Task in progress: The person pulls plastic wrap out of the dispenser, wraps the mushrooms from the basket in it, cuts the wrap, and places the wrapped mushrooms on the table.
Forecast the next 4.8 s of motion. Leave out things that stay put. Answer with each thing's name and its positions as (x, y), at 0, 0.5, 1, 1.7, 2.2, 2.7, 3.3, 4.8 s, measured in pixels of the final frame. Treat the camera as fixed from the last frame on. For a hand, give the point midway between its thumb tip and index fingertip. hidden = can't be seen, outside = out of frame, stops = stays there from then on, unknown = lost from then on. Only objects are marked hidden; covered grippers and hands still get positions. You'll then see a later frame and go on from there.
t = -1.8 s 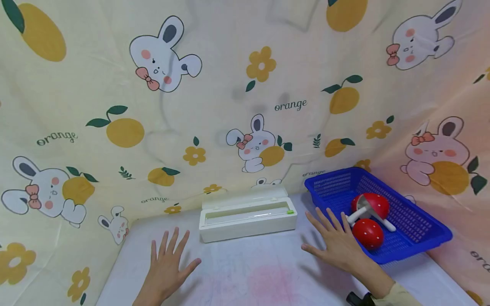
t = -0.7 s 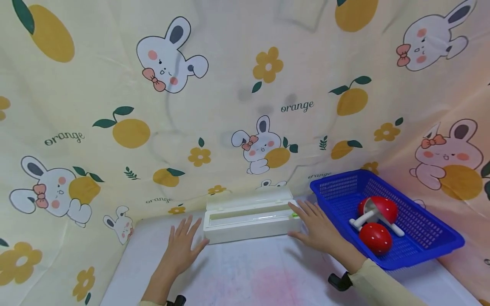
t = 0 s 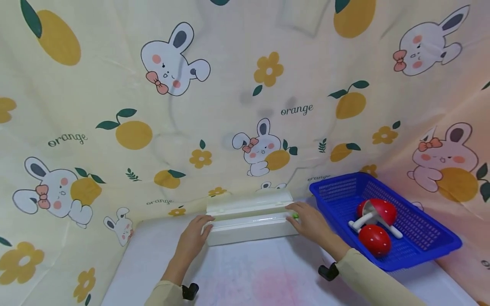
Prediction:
clear plastic wrap sheet: (251, 221) (252, 220) (252, 220) (251, 218) (250, 215) (251, 212) (250, 208) (251, 199)
left hand: (218, 223) (221, 224) (219, 224) (218, 220) (217, 219) (217, 214) (215, 207) (212, 185)
right hand: (291, 213) (292, 217) (292, 215) (292, 211) (292, 207) (293, 202) (294, 194) (296, 172)

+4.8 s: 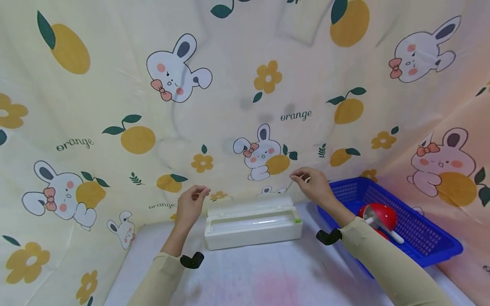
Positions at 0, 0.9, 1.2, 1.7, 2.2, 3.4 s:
clear plastic wrap sheet: (251, 202) (251, 196) (251, 195) (250, 193) (250, 195) (256, 232)
left hand: (213, 189) (210, 179) (209, 176) (206, 171) (206, 176) (207, 240)
right hand: (296, 176) (297, 164) (298, 162) (297, 157) (301, 164) (314, 232)

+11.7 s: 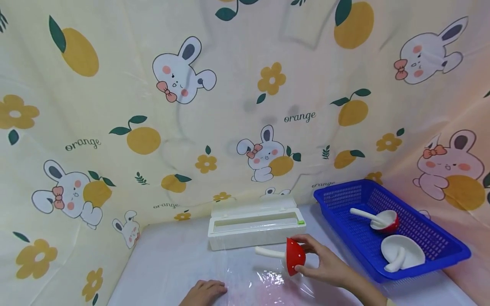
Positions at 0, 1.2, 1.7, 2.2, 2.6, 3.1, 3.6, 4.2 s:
red toy mushroom with white stem: (289, 256) (265, 270) stops
left hand: (233, 301) outside outside (230, 280) (235, 265) (246, 274) stops
right hand: (296, 252) (275, 265) (275, 265) (274, 265) (274, 265) (273, 264) (287, 273) (312, 303)

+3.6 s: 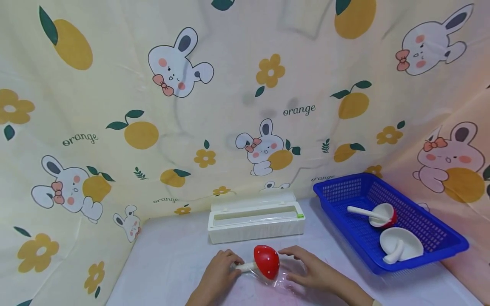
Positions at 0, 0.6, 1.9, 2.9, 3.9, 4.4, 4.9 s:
clear plastic wrap sheet: (264, 266) (267, 266) (260, 259) (257, 252) (254, 239) (253, 233) (253, 231)
red toy mushroom with white stem: (262, 263) (262, 263) (261, 262) (259, 260) (259, 241) (258, 236) (261, 232)
left hand: (247, 268) (247, 268) (247, 269) (247, 267) (241, 246) (240, 241) (242, 239)
right hand: (286, 266) (310, 295) (283, 248) (275, 244) (277, 241) (275, 236) (272, 232)

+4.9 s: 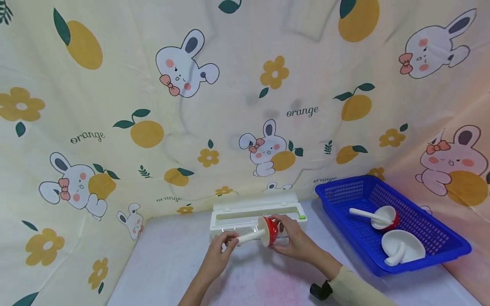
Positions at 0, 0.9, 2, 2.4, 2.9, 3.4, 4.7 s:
clear plastic wrap sheet: (255, 230) (256, 223) (257, 209) (257, 206) (257, 203) (256, 202) (258, 218)
red toy mushroom with white stem: (263, 232) (261, 219) (261, 193) (262, 190) (262, 185) (261, 184) (267, 214)
left hand: (244, 238) (244, 225) (243, 201) (243, 198) (243, 193) (242, 192) (242, 215)
right hand: (274, 232) (273, 219) (273, 194) (274, 190) (275, 186) (275, 184) (275, 213)

